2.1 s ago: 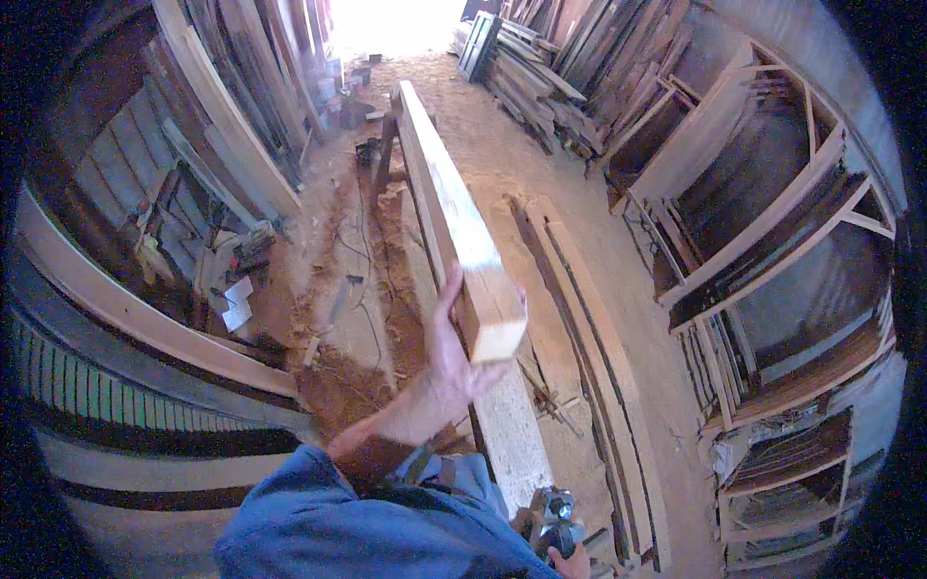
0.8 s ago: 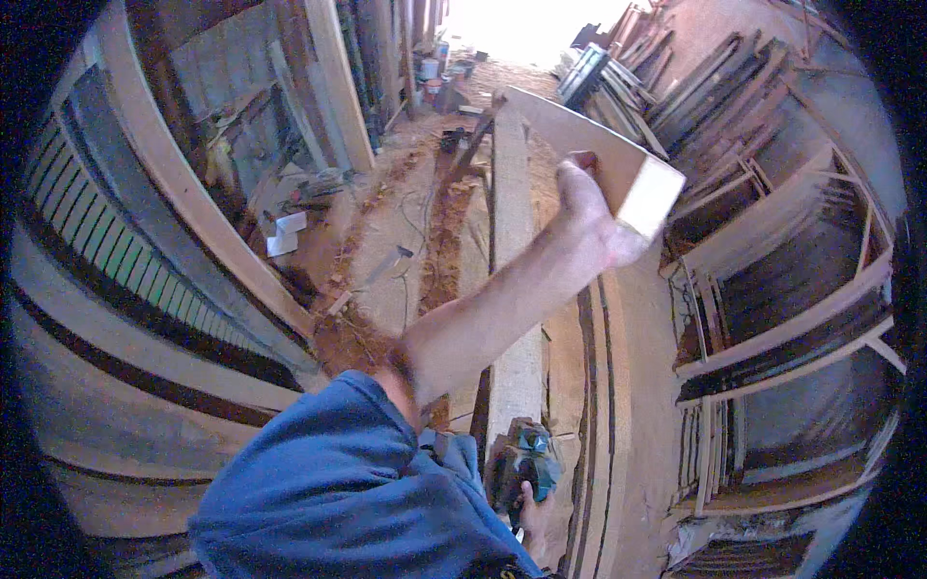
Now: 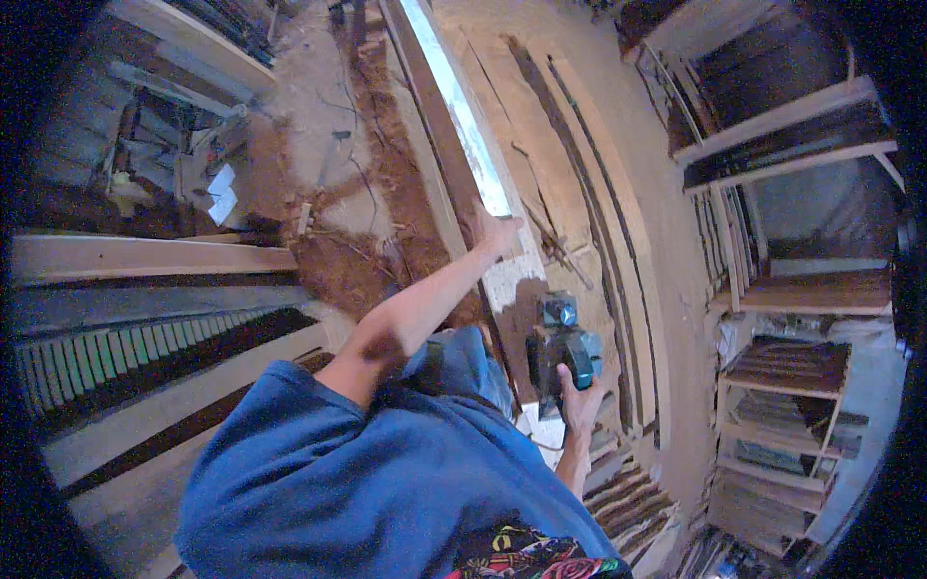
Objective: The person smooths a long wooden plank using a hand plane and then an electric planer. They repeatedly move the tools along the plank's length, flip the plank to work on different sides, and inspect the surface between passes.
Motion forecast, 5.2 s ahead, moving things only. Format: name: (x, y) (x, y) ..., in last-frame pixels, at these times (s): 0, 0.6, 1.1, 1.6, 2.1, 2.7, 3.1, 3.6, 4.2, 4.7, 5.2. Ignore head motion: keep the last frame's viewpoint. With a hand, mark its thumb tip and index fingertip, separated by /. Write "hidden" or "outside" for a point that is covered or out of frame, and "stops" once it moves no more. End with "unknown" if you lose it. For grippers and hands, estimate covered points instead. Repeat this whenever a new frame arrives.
long wooden plank: (455, 109) (436, 69) stops
teal electric planer: (565, 355) (532, 283) (531, 259) (521, 221) (513, 223) (503, 183) (478, 123) (455, 73) (429, 21) (489, 157) (452, 71)
white power cord: (542, 444) (542, 444) (542, 444) (542, 444) (542, 444) (494, 322) (483, 296) (450, 258) (396, 142) (380, 250) (407, 248)
left hand: (519, 218)/(476, 199) (518, 243)/(502, 229) (520, 232)/(508, 205) (506, 191)/(495, 171) (487, 191)/(501, 172) (490, 332)/(492, 320) (469, 341)/(462, 340) (430, 307)/(432, 304) (404, 231)/(401, 225) (363, 259)/(367, 245) (375, 274)/(379, 261)
right hand: (560, 366)/(570, 364) (544, 305)/(555, 287) (549, 270)/(549, 257) (535, 230)/(541, 217) (537, 238)/(544, 229) (527, 188)/(533, 189) (504, 122)/(508, 127) (476, 60)/(486, 72) outside/(457, 5) (524, 157)/(528, 155) (474, 49)/(487, 56)

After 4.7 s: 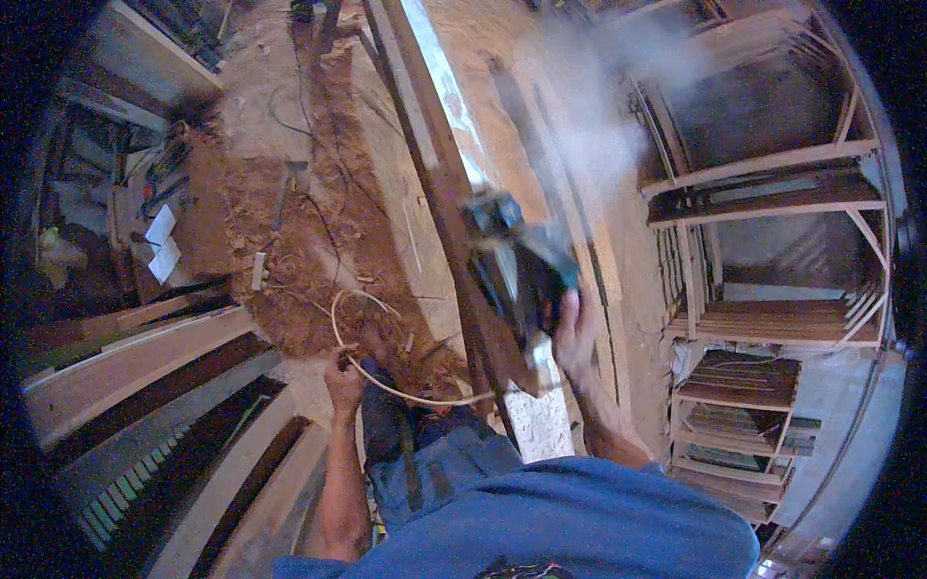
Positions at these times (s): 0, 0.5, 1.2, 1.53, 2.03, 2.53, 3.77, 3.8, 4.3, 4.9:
teal electric planer: (519, 275) (481, 149) (554, 374) (501, 208) (544, 353) (542, 337) (532, 336) (528, 317) (479, 157) (440, 52)
white power cord: (391, 391) (423, 382) (446, 448) (432, 412) (427, 450) (440, 462) (440, 458) (440, 450) (421, 368) (379, 268)
left hand: (351, 362)/(354, 347) (368, 383)/(372, 368) (389, 415)/(398, 403) (373, 410)/(379, 398) (374, 427)/(381, 416) (390, 433)/(400, 423) (382, 433)/(391, 424) (380, 430)/(388, 421) (355, 380)/(363, 367) (308, 303)/(316, 288)
right hand: (567, 289)/(562, 272) (523, 131)/(525, 131) (592, 407)/(589, 385) (546, 200)/(545, 190) (587, 370)/(583, 349) (586, 355)/(581, 332) (572, 345)/(570, 326) (568, 325)/(566, 307) (522, 139)/(520, 144) (473, 32)/(482, 51)

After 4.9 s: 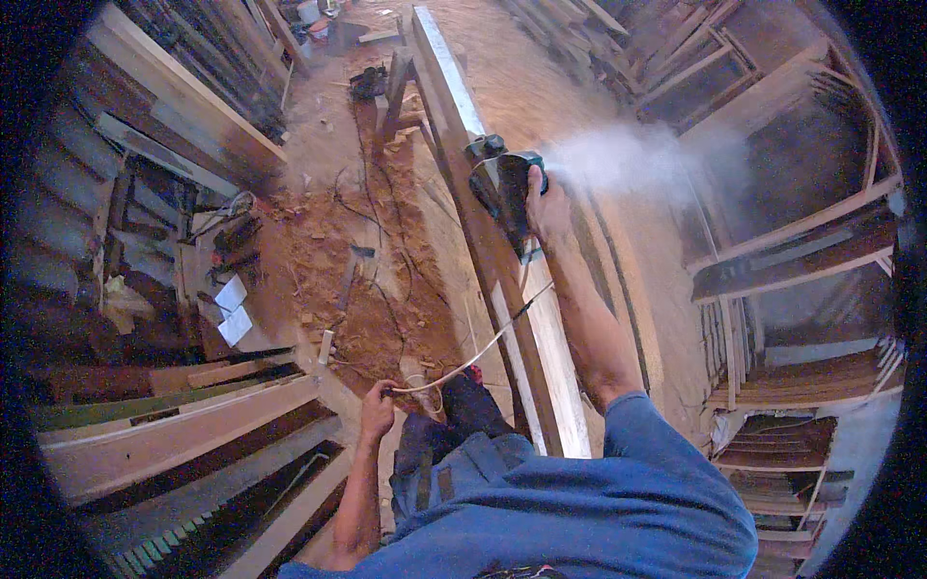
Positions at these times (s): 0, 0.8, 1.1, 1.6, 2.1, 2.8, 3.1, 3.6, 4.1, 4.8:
teal electric planer: (504, 184) (442, 80) (434, 61) (425, 18) outside (460, 81) (441, 41) (429, 6) (439, 36) (435, 35)
white power cord: (449, 376) (411, 263) (406, 232) (411, 153) (402, 106) (376, 18) stops
left hand: (384, 398)/(391, 386) (345, 280)/(353, 273) (349, 245)/(359, 239) (364, 194)/(373, 190) (364, 157)/(371, 155) (325, 24)/(349, 11) outside outside outside outside
right hand: (534, 169)/(541, 179) (460, 63)/(472, 73) (449, 42)/(463, 56) (437, 1)/(451, 13) outside (480, 72)/(487, 87) (456, 24)/(467, 38) outside (455, 23)/(462, 35) (450, 21)/(460, 38)

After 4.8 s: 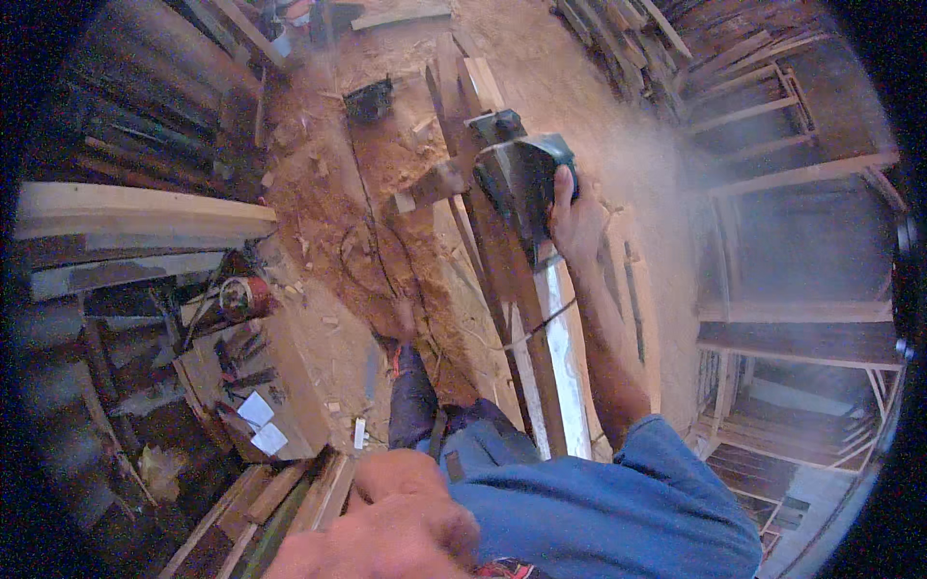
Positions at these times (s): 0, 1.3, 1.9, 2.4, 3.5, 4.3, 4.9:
teal electric planer: (523, 177) (568, 286) (571, 247) (549, 209) (579, 251) (506, 65) (529, 159)
white power cord: (500, 347) (500, 395) (530, 414) (512, 407) (489, 416) (499, 333) (473, 360)
right hand: (560, 168)/(561, 181) (617, 311)/(615, 293) (629, 276)/(614, 272) (607, 222)/(596, 231) (626, 283)/(631, 276) (519, 22)/(539, 31) (565, 123)/(563, 125)

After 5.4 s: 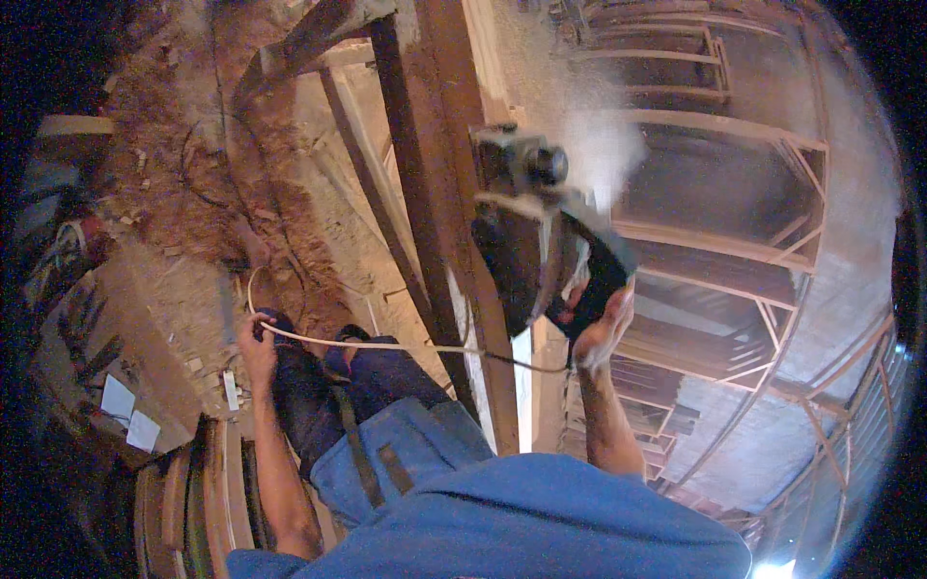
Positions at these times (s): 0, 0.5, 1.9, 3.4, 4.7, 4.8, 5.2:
long wooden plank: (500, 355) (500, 355) (500, 355) (500, 355) (500, 355) (500, 355) (472, 354)
teal electric planer: (543, 239) (534, 182) outside (533, 340) (552, 510) stops
white power cord: (369, 346) (372, 366) (376, 170) (402, 450) (457, 504) (467, 504) (514, 525)
left hand: (265, 329)/(265, 317) (277, 365)/(274, 359) (301, 268)/(294, 258) (332, 457)/(333, 449) (429, 484)/(427, 475) (450, 484)/(444, 472) (505, 449)/(469, 441)
right hand: (631, 289)/(602, 267) (623, 190)/(593, 189) outside (593, 341)/(570, 317) (575, 510)/(562, 512) (574, 509)/(563, 509) (559, 506)/(549, 507)

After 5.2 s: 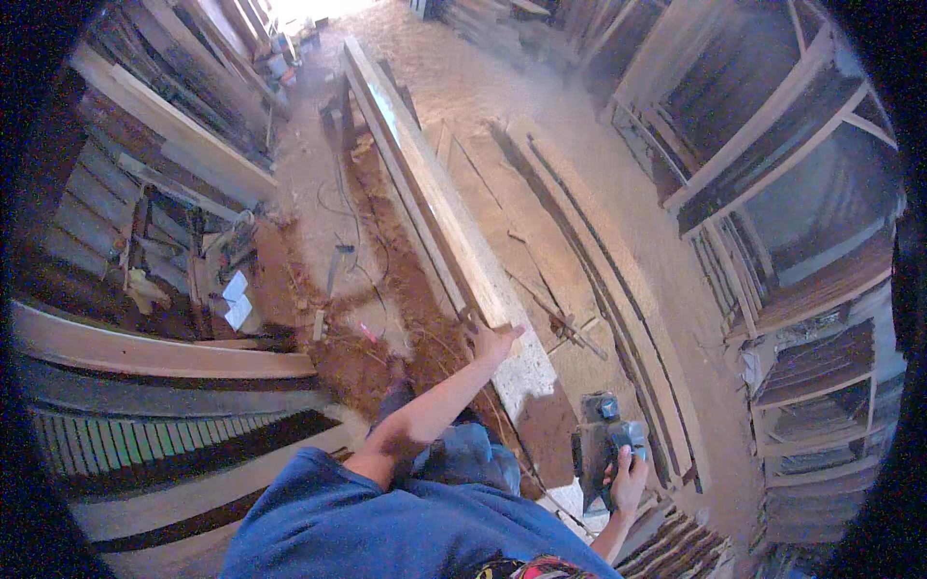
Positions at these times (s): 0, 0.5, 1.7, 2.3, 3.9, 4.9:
long wooden plank: (432, 188) (404, 178) (344, 96) (355, 88) (442, 106) (453, 259)
teal electric planer: (608, 449) (591, 433) (540, 383) (539, 379) (543, 383) (526, 378)
left hand: (521, 330)/(468, 311) (473, 312)/(464, 310) (280, 85)/(335, 59) (289, 84)/(333, 67) (403, 110)/(451, 93) (506, 358)/(509, 331)
right hand: (627, 444)/(616, 457) (601, 427)/(596, 432) (562, 381)/(551, 387) (565, 378)/(555, 396) (564, 382)/(558, 398) (531, 397)/(543, 374)

